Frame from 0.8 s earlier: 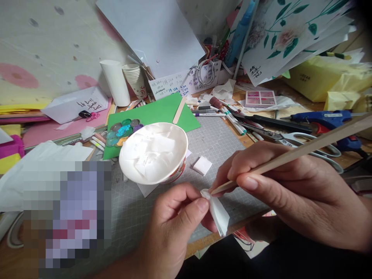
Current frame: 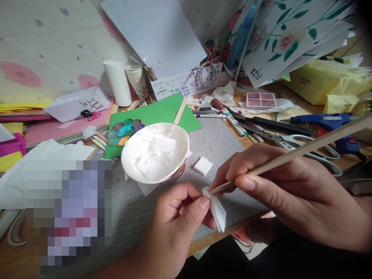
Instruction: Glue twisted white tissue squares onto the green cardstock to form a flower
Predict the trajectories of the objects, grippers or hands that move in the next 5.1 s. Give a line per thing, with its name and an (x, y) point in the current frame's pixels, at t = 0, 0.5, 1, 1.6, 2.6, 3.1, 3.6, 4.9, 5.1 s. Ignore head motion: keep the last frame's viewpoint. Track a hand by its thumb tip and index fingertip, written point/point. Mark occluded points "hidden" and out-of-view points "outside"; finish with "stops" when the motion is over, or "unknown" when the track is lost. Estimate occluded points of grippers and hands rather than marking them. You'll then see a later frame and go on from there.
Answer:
long pointed wooden stick: (294, 154) (321, 128) hidden hidden (181, 90) hidden hidden (171, 84) hidden
stack of white tissue squares: (217, 210) (214, 203) (143, 188) (99, 187) hidden hidden hidden hidden hidden
thin single white tissue sheet: hidden (223, 197) (193, 149) (36, 146) (124, 165) (122, 179) (91, 190) (122, 172) (126, 175)
left hand: (209, 196)/(208, 210) (205, 192)/(204, 212) (129, 177)/(132, 195) (100, 167)/(114, 161) (114, 167)/(110, 160) (114, 166)/(113, 167) (107, 166)/(114, 167) (122, 172)/(115, 159) (122, 173)/(122, 173)
right hand: (233, 182)/(226, 189) (244, 161)/(238, 171) (241, 90)/(237, 107) unknown

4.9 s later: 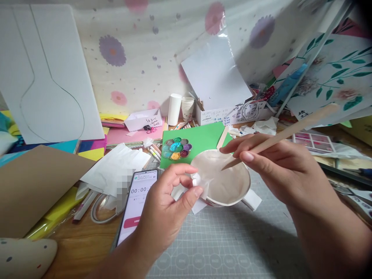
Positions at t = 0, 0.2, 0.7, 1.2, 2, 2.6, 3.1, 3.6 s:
long pointed wooden stick: (280, 136) (280, 149) (271, 154) (264, 152) (275, 155) (282, 165) (276, 170) (268, 152)
thin single white tissue sheet: (199, 184) (204, 188) (205, 187) (205, 189) (201, 193) (199, 197) (198, 200) (202, 200)
left hand: (199, 184)/(195, 172) (199, 185)/(202, 185) (193, 198)/(203, 174) (200, 190)/(199, 195) (205, 192)/(202, 187) (210, 200)/(197, 197) (216, 211)/(194, 198) (217, 231)/(204, 188)
right hand: (239, 155)/(237, 161) (238, 170)/(231, 171) (228, 172)/(222, 177) (233, 171)/(223, 179) (243, 176)/(235, 181) (240, 194)/(229, 198) (230, 199)/(225, 208) (236, 171)/(229, 177)

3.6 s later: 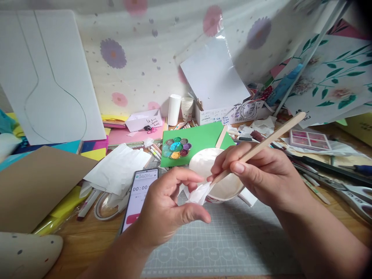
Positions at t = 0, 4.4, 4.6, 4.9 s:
long pointed wooden stick: (259, 148) (274, 192) stops
small white tissue square pad: (248, 197) (248, 197) (248, 197) (258, 194)
left hand: (214, 221)/(202, 183) (209, 208)/(224, 205) (206, 213)/(227, 215) (216, 232)/(235, 237)

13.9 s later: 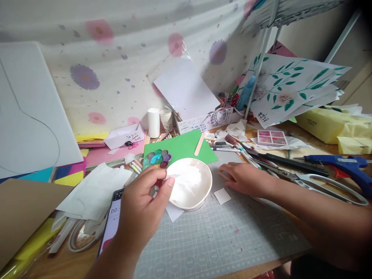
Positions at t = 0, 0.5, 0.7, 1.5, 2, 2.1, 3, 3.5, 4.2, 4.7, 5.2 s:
long pointed wooden stick: hidden (236, 156) (213, 122) (191, 174) (193, 179) (201, 174) (200, 180) (206, 182) (207, 197) (206, 181) (208, 171)
stack of white tissue squares: (170, 178) (163, 181) (163, 173) (160, 178) (163, 175) (164, 176) (164, 178) (169, 180) (175, 183) (177, 182) (178, 177)
left hand: (167, 179)/(170, 187) (156, 175)/(155, 190) (156, 169)/(155, 180) (148, 167)/(149, 187) (161, 176)/(155, 185) (161, 176)/(156, 185) (157, 176)/(157, 188) (163, 181)/(166, 197) (169, 194)/(163, 193) (166, 186)/(167, 188) (166, 183)/(169, 183)
right hand: (228, 179)/(221, 175) (227, 156)/(223, 161) (211, 131)/(209, 135) (194, 179)/(188, 175) (195, 180)/(190, 179) (196, 176)/(201, 177) (183, 183)/(178, 183) (184, 188)/(184, 189) (179, 198)/(183, 198) (182, 185)/(187, 186) (184, 180)/(189, 181)

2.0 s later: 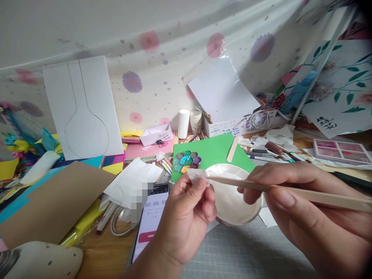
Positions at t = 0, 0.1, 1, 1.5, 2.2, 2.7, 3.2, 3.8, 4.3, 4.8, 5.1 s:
long pointed wooden stick: (291, 193) (298, 188) (300, 197) (310, 201) (316, 223) (319, 198) (319, 184) (315, 178) (307, 176) (300, 171) (306, 174)
stack of white tissue squares: (198, 177) (199, 178) (199, 180) (204, 183) (210, 188) (211, 186) (212, 182) (212, 182) (211, 180) stops
left hand: (214, 178)/(201, 187) (215, 179)/(203, 188) (208, 178)/(207, 192) (217, 185)/(217, 204) (220, 201)/(215, 199) (213, 191)/(215, 193) (211, 187)/(216, 187) (209, 187)/(215, 190) (211, 188)/(214, 187) (215, 186)/(214, 186) (214, 186)/(209, 182)
right hand: (269, 193)/(260, 189) (268, 188)/(275, 189) (244, 192)/(243, 191) (247, 198)/(253, 201) (243, 210)/(256, 213) (249, 195)/(258, 198) (250, 189)/(258, 191) (248, 185)/(254, 188) (246, 182)/(252, 186) (248, 179)/(254, 182) (246, 182)/(254, 186)

